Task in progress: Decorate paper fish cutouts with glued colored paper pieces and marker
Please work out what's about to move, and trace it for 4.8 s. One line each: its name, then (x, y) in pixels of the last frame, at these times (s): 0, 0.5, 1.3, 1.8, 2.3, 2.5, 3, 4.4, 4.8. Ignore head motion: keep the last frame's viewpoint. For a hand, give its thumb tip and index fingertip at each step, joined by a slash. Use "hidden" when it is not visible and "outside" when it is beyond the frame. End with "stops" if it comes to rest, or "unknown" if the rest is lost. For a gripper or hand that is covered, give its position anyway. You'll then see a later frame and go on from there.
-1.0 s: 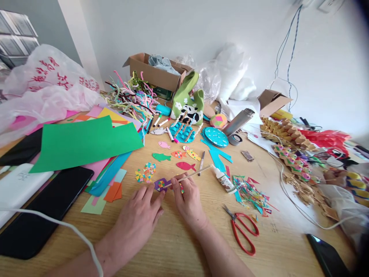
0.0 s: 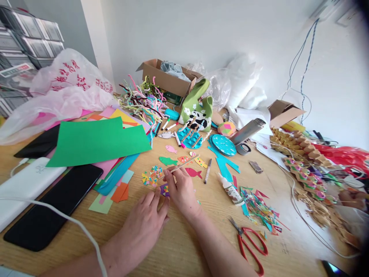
thin wooden stick: (179, 167) (173, 166) (188, 164) (190, 180) (187, 180) stops
right hand: (166, 171)/(164, 180) (161, 170)/(160, 180) (174, 167)/(171, 177) (178, 183)/(175, 193) stops

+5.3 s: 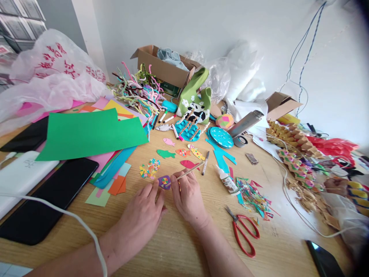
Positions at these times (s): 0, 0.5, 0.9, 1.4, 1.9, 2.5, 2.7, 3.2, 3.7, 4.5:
thin wooden stick: (185, 174) (185, 174) (185, 174) (184, 174) (186, 173) (194, 172) (198, 172) (188, 166) (178, 156) (173, 159)
right hand: (174, 177)/(171, 186) (174, 176)/(171, 186) (173, 177)/(171, 186) (173, 177)/(171, 186) (175, 176)/(173, 185) (181, 174)/(177, 184) (184, 173)/(179, 182) (173, 168)/(169, 177) (166, 160)/(165, 170) (158, 164)/(157, 173)

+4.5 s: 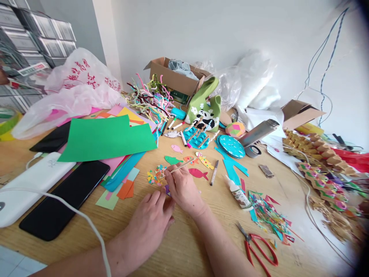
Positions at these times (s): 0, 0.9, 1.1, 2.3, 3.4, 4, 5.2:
thin wooden stick: (181, 167) (201, 182) (198, 183) stops
right hand: (166, 171)/(164, 180) (188, 183)/(186, 194) stops

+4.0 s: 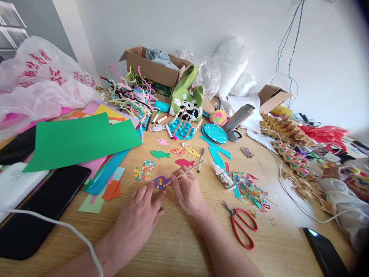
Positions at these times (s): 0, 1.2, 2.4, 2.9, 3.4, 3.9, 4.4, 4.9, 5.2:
thin wooden stick: (184, 173) (183, 173) (184, 174) (197, 170) (179, 187) (178, 188) (206, 187) (207, 186) (204, 186)
purple paper fish: (161, 182) (161, 182) (161, 182) (161, 182) (161, 182) (161, 182) (164, 172) (165, 172) (160, 171)
left hand: (157, 206)/(163, 191) (157, 206)/(163, 191) (157, 206)/(163, 191) (158, 201)/(158, 187) (153, 194)/(158, 191) (152, 191)/(157, 184) (156, 174)/(150, 159) (168, 170)/(165, 166) (162, 165)/(160, 166)
right hand: (173, 176)/(172, 186) (173, 176)/(172, 187) (172, 176)/(172, 187) (184, 170)/(179, 179) (172, 177)/(169, 177) (173, 176)/(169, 177) (174, 177)/(178, 173) (174, 177)/(180, 173) (176, 173)/(177, 170)

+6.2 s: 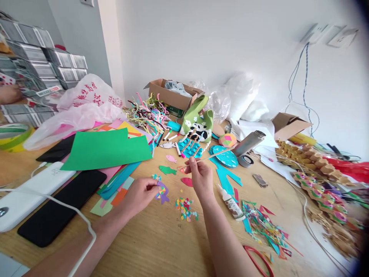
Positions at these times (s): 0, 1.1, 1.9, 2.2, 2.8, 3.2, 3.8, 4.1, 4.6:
thin wooden stick: (205, 158) (197, 161) (178, 169) (175, 170) (170, 174) (168, 175) (175, 171) (168, 176) (164, 178)
purple paper fish: (162, 192) (158, 206) stops
left hand: (163, 188)/(160, 195) (148, 188)/(148, 194) (137, 227)/(158, 215) (138, 228)/(157, 217) (139, 224)/(156, 215) (137, 222)/(153, 208) (139, 224)/(156, 212) stops
right hand: (190, 156)/(184, 167) (183, 161)/(177, 176) (165, 171)/(165, 186) (163, 174)/(165, 188) (158, 178)/(162, 192) (155, 181)/(158, 192) (160, 177)/(161, 191) (157, 181)/(157, 193) (154, 182)/(152, 192)

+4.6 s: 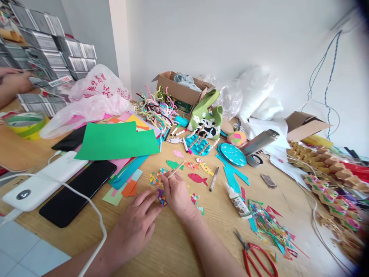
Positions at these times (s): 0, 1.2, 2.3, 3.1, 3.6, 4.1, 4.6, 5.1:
thin wooden stick: (173, 172) (186, 188) (186, 188) (186, 188) (186, 188) (186, 188) (188, 187) (190, 189)
right hand: (163, 176)/(160, 185) (176, 188)/(174, 200) stops

